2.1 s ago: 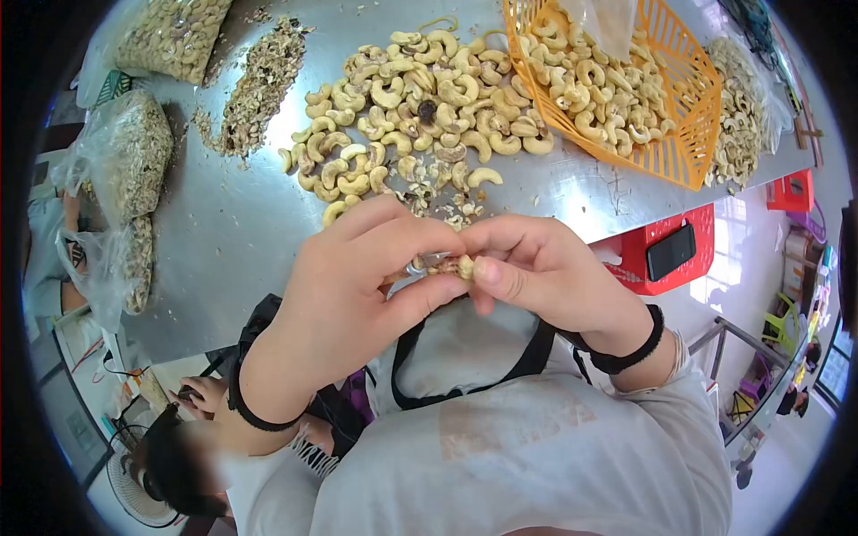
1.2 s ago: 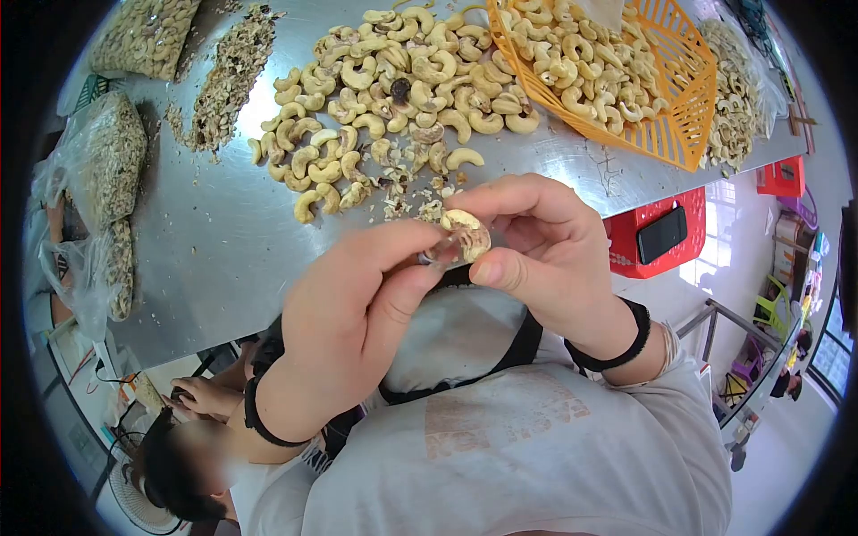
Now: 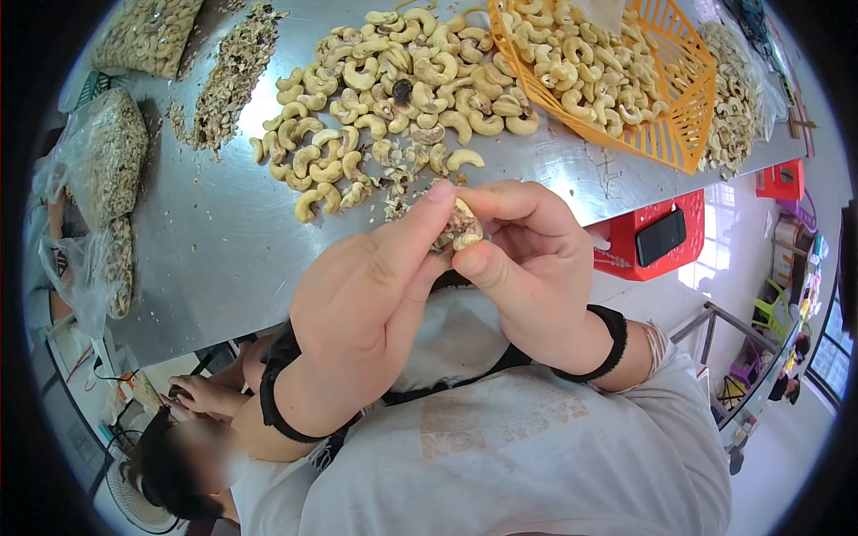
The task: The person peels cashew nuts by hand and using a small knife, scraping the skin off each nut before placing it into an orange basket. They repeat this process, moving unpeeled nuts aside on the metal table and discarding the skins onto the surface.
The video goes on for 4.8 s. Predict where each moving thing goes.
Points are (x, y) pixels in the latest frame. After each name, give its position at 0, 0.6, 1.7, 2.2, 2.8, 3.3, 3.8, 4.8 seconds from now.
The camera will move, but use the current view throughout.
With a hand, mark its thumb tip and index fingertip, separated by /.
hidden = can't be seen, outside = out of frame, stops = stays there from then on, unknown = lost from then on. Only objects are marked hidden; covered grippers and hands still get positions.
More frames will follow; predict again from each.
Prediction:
cashew nut: (461, 225) (458, 226) (447, 219) (437, 212) (453, 218) (461, 246) (455, 246) (452, 254)
small wooden-handled knife: (432, 263) (426, 250) hidden (408, 214) (417, 251) (429, 270) stops
left hand: (432, 258)/(443, 188) (425, 272)/(436, 188) (404, 243)/(431, 180) (398, 239)/(410, 182) (403, 274)/(422, 187) (422, 287)/(459, 229) (414, 283)/(444, 221) (407, 285)/(442, 233)
right hand: (460, 261)/(460, 201) (452, 260)/(451, 207) (438, 246)/(442, 196) (440, 237)/(436, 186) (441, 263)/(430, 182) (441, 286)/(437, 215) (438, 287)/(431, 216) (439, 290)/(442, 230)

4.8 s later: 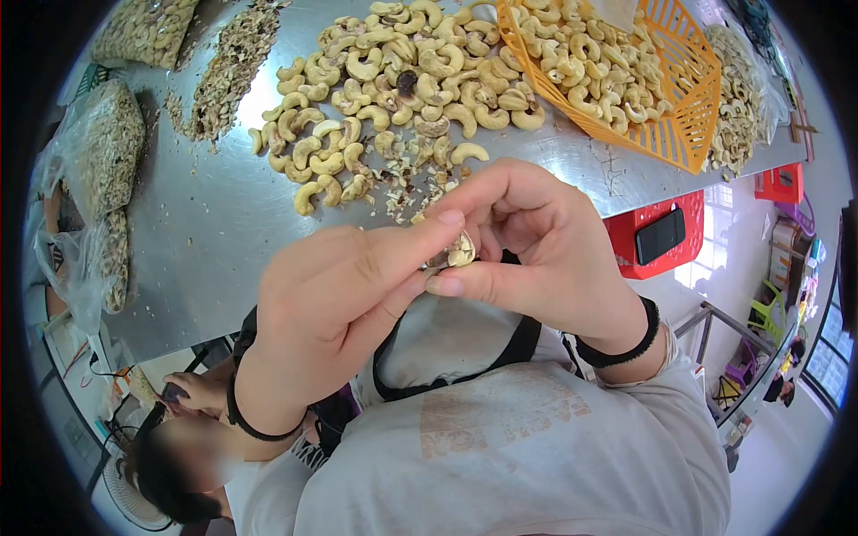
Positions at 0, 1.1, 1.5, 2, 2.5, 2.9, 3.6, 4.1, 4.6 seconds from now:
cashew nut: (460, 249) (452, 233) (457, 227) (461, 222) (454, 238) (461, 237) (463, 236) (455, 242) (461, 236)
small wooden-handled knife: (429, 265) (407, 243) (393, 237) (423, 260) (428, 230) (420, 262) (425, 257) hidden hidden
left hand: (411, 281)/(450, 227) (398, 262)/(424, 212) (383, 261)/(402, 197) (421, 275)/(452, 205) (405, 261)/(425, 199) (419, 273)/(444, 203) (422, 271)/(451, 201) (412, 261)/(442, 204) (421, 271)/(454, 215)
right hand: (446, 286)/(449, 224) (440, 270)/(441, 209) (471, 242)/(455, 196) (481, 216)/(456, 198) (475, 228)/(454, 201) (480, 219)/(448, 194) (486, 223)/(459, 199) (471, 229)/(451, 197) (476, 226)/(479, 200)

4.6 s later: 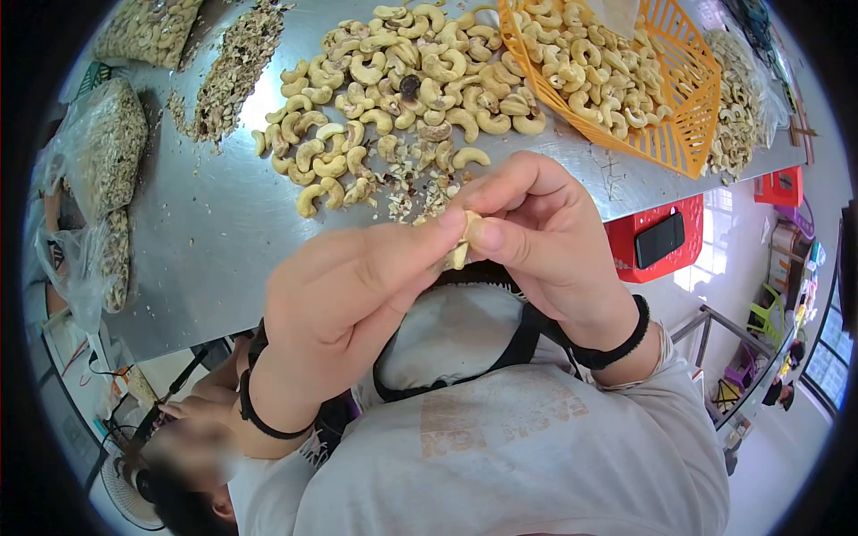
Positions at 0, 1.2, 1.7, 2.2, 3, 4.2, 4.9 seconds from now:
cashew nut: (464, 240) (456, 228) (462, 230) (456, 233) (461, 222) (471, 226) (479, 233)
small wooden-handled knife: hidden hidden (427, 249) (418, 242) (421, 248) (434, 260) (453, 265)
left hand: (424, 274)/(457, 220) (408, 256)/(448, 204) (426, 266)/(445, 200) (411, 262)/(433, 200) (417, 266)/(438, 191) (437, 274)/(443, 190) (442, 284)/(456, 206)
right hand: (479, 230)/(482, 205) (475, 216)/(470, 189) (486, 209)/(460, 187) (478, 212)/(447, 188) (479, 250)/(458, 188) (473, 252)/(457, 193) (469, 275)/(464, 205)

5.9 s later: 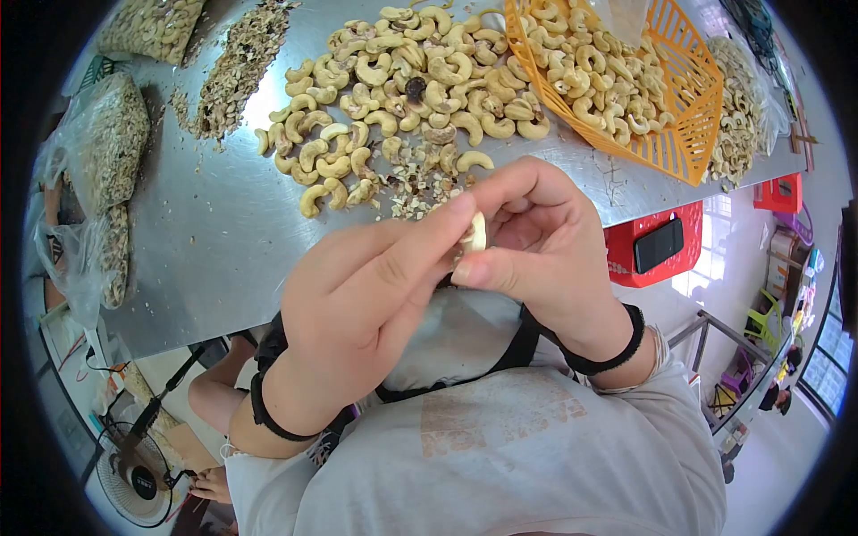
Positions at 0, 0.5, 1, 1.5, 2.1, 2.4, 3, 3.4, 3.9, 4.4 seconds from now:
cashew nut: (476, 233) (469, 239) (464, 242) (470, 245) (470, 235) (473, 230) (460, 241) (463, 265) stops
small wooden-handled knife: (441, 261) (433, 258) (419, 245) (446, 248) (429, 237) (433, 253) (425, 252) (428, 279) stops
left hand: (428, 264)/(460, 201) (429, 274)/(454, 200) (423, 267)/(446, 204) (431, 272)/(459, 207) (423, 271)/(434, 207) (438, 270)/(441, 193) (416, 265)/(436, 194) (403, 298)/(438, 231) (415, 278)/(451, 231) (423, 298)/(459, 237)
right hand: (460, 272)/(473, 207) (461, 277)/(475, 212) (459, 292)/(466, 220) (464, 288)/(470, 219) (465, 278)/(462, 209) (472, 268)/(464, 200) (461, 280)/(465, 219) (467, 301)/(473, 244) (463, 299)/(471, 246) (466, 302)/(469, 239)

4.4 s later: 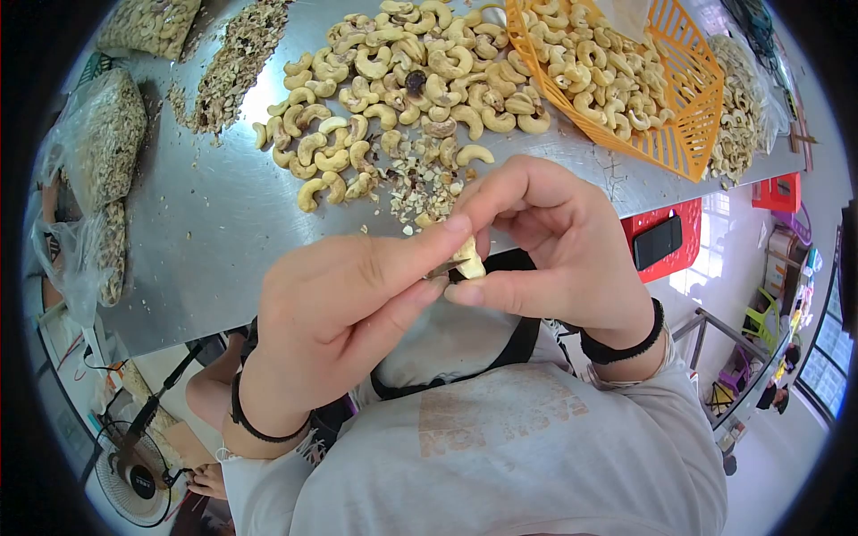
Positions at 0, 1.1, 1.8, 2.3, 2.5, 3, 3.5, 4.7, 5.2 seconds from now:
cashew nut: (468, 259) (460, 244) (463, 255) (473, 249) (474, 259) (481, 271) (483, 269) (478, 255) (472, 243)
small wooden-handled knife: (434, 273) (416, 257) (423, 268) (427, 276) (435, 281) (442, 294) (436, 303) (453, 271) (433, 254)
left hand: (424, 292)/(461, 230) (417, 274)/(439, 203) (414, 267)/(446, 219) (418, 291)/(440, 211) (418, 301)/(449, 221) (434, 314)/(470, 242) (433, 330)/(464, 243) (439, 289)/(478, 226) (428, 274)/(456, 212)
right hand: (468, 297)/(471, 232) (468, 292)/(461, 206) (483, 286)/(469, 216) (474, 301)/(460, 208) (462, 318)/(454, 223) (471, 353)/(459, 224) (474, 364)/(467, 223) (451, 310)/(466, 223) (454, 304)/(463, 218)

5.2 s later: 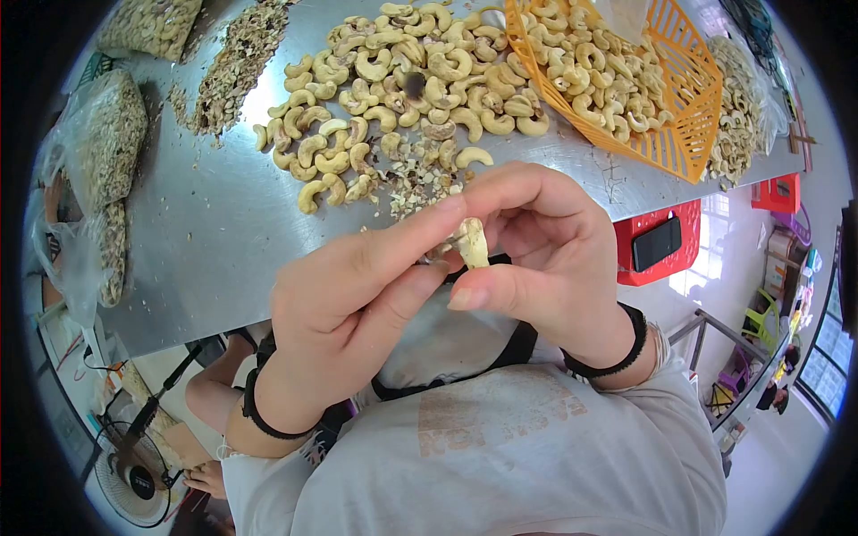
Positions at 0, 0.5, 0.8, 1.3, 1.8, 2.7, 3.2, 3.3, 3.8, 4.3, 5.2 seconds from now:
cashew nut: (472, 244) (458, 240) (461, 242) (485, 300) (515, 359) (674, 273) (683, 224) (667, 234) (618, 282) (529, 247) (458, 267)
small wooden-handled knife: (433, 255) hidden hidden hidden hidden (281, 318) (279, 313) (280, 314) (280, 313) (279, 311) (424, 278)
left hand: (428, 274)/(456, 213) (417, 277)/(446, 204) (420, 293)/(459, 247) (454, 345)/(473, 289) (464, 379)/(479, 326) (264, 278)/(276, 244) stops
right hand: (454, 304)/(463, 220) (439, 286)/(446, 212) (434, 278)/(439, 222) (476, 332)/(464, 273) (508, 385)/(517, 338) (697, 278)/(677, 255) (714, 232)/(684, 206) (699, 237)/(668, 215) (645, 289)/(624, 257) (544, 253)/(532, 224) (455, 311)/(464, 234)

